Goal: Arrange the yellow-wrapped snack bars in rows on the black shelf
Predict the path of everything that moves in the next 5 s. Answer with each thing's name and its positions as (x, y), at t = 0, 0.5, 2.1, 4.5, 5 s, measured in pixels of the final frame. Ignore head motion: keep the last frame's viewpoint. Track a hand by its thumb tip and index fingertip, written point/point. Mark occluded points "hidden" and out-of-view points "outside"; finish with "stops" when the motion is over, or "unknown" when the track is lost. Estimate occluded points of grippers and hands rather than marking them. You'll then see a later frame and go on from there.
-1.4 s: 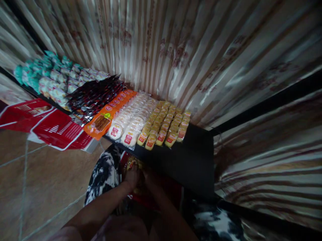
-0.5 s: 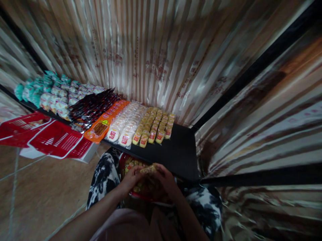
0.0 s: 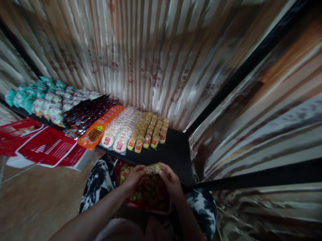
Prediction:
yellow-wrapped snack bar: (153, 169) (158, 167) (166, 141) (163, 141) (163, 141)
left hand: (147, 170)/(146, 168) (154, 161)/(150, 160) (164, 160)/(166, 149) unknown
right hand: (160, 171)/(159, 165) (167, 177)/(162, 175) (168, 141)/(171, 139) (139, 183)/(134, 183) unknown

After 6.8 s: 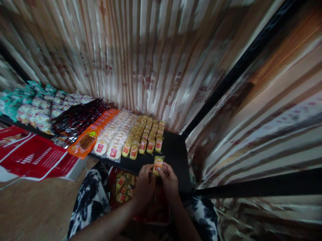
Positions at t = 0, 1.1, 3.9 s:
yellow-wrapped snack bar: (158, 165) (158, 151) (158, 151)
left hand: (151, 175)/(155, 167) (157, 159)/(161, 154) (125, 191)/(127, 184)
right hand: (159, 168)/(160, 163) (161, 153)/(161, 149) (135, 192)/(133, 186)

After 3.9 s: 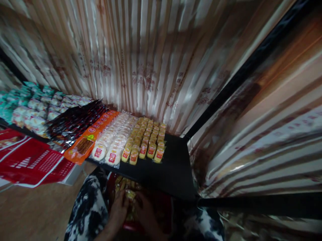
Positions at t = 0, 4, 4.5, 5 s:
yellow-wrapped snack bar: (131, 195) (168, 131) stops

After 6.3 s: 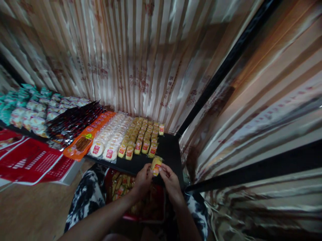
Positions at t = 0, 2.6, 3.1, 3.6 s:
yellow-wrapped snack bar: (156, 166) (162, 134) stops
right hand: (160, 167)/(159, 164) (165, 139)/(161, 136) unknown

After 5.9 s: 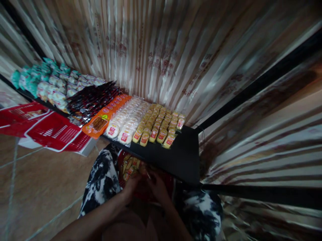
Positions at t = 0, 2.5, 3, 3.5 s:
yellow-wrapped snack bar: (146, 173) hidden (180, 128) (180, 128)

